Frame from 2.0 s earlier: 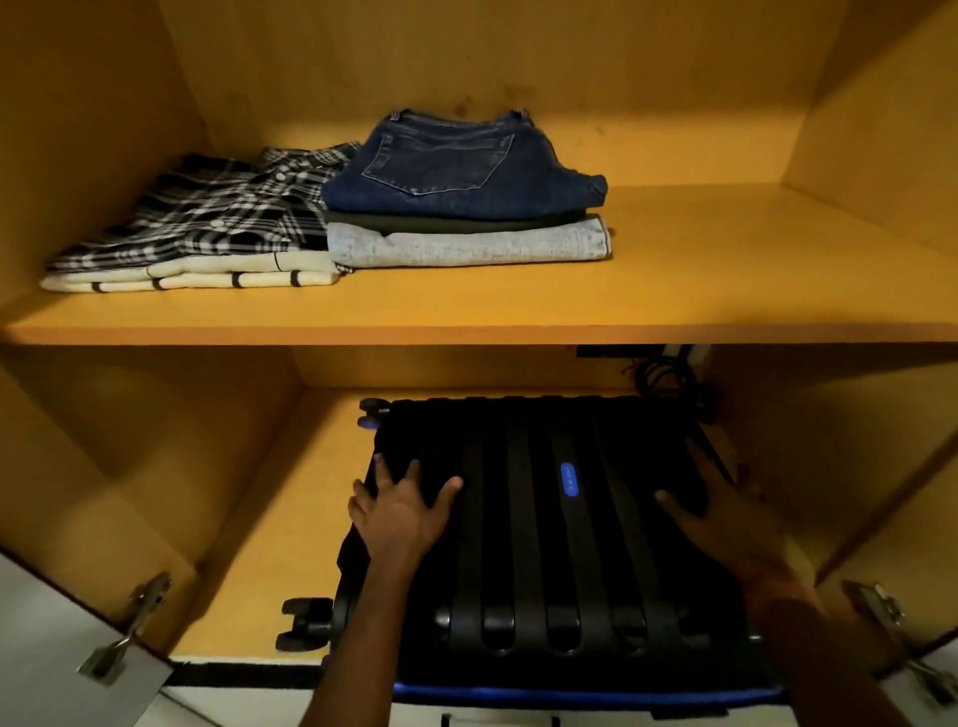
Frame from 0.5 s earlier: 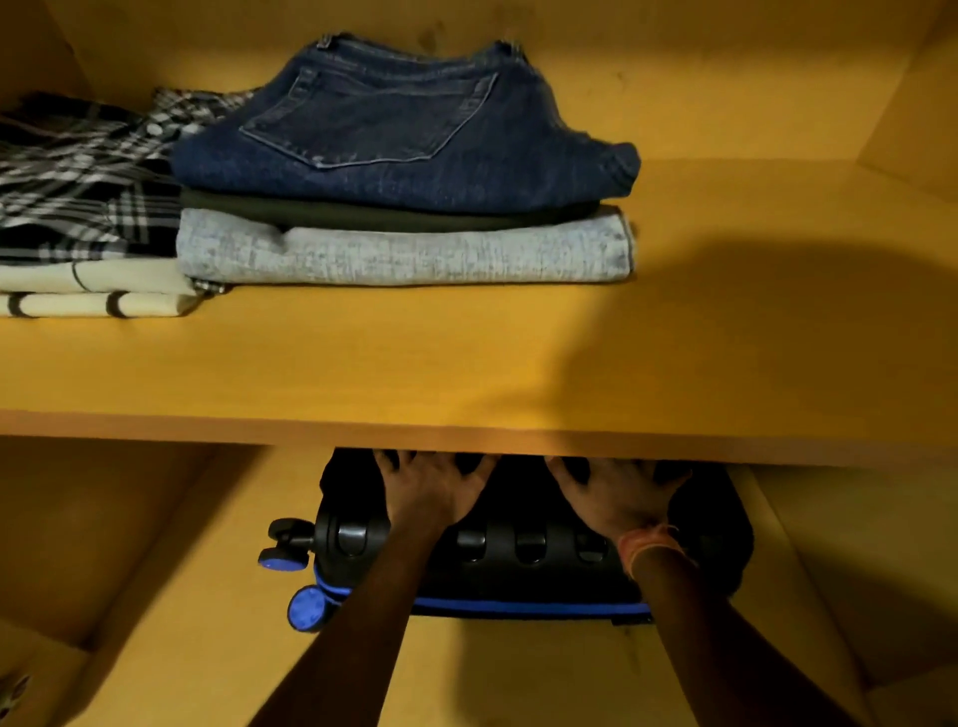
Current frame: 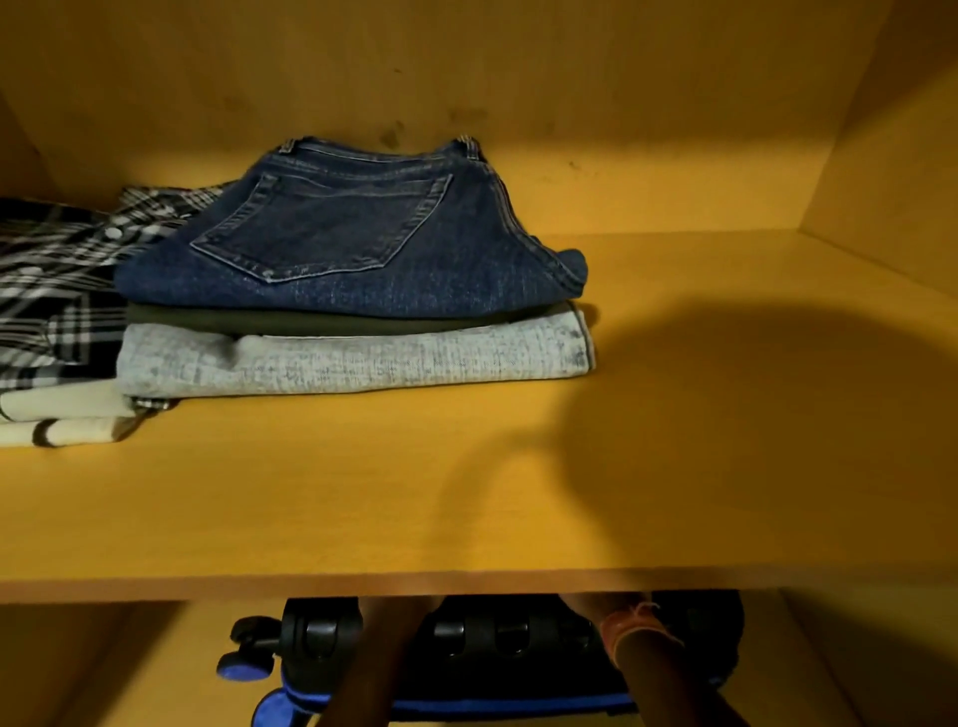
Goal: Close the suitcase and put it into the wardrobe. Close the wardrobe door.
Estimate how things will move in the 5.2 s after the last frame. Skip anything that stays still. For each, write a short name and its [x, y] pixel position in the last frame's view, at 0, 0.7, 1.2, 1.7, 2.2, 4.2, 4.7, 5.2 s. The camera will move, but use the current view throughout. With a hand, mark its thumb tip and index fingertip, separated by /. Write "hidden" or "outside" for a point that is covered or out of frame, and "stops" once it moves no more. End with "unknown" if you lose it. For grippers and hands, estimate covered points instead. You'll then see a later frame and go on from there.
black suitcase with blue trim: [507, 619] [502, 632] outside stops

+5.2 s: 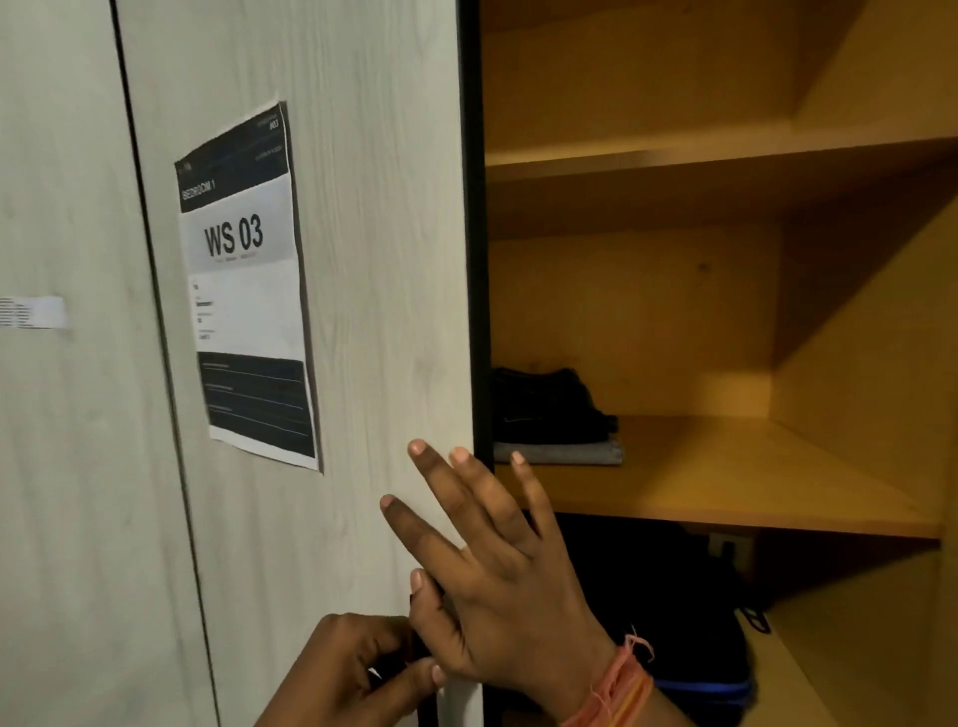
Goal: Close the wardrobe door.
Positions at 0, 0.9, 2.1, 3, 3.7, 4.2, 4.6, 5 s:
wardrobe door with WS 03 sign: hidden [356, 388] [354, 471] stops
plain grey wardrobe door: hidden hidden outside outside hidden hidden outside [908, 566]

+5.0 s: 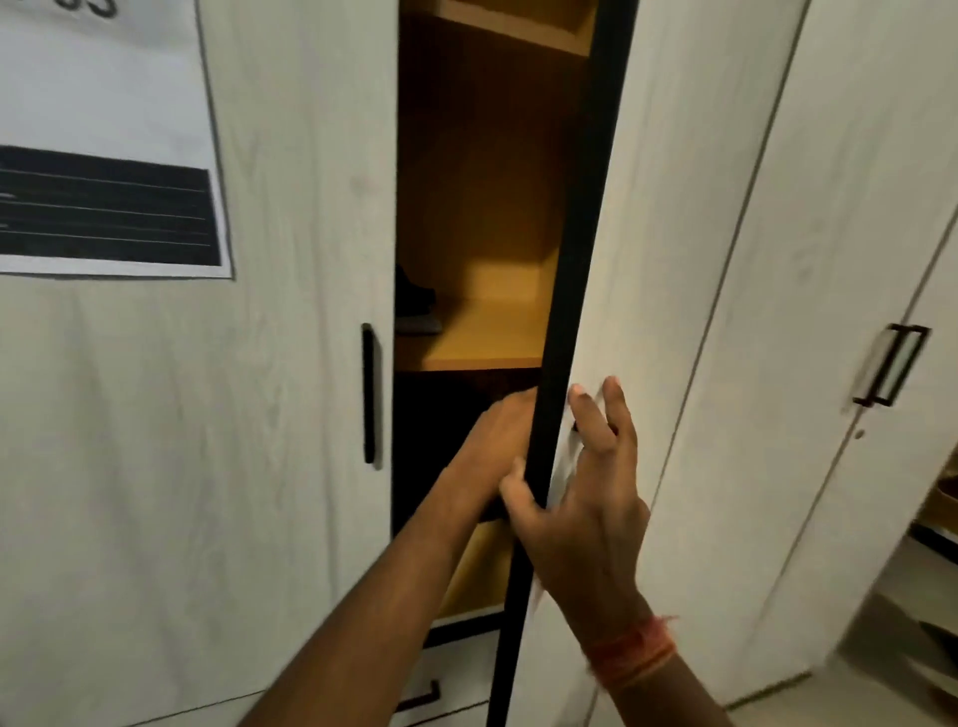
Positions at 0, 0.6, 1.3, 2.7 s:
plain grey wardrobe door: [651, 337] [593, 319] [568, 304] [543, 294]
right hand: [503, 466]/[574, 384] [414, 402]/[456, 337] [409, 384]/[450, 328] [402, 378]/[441, 326]

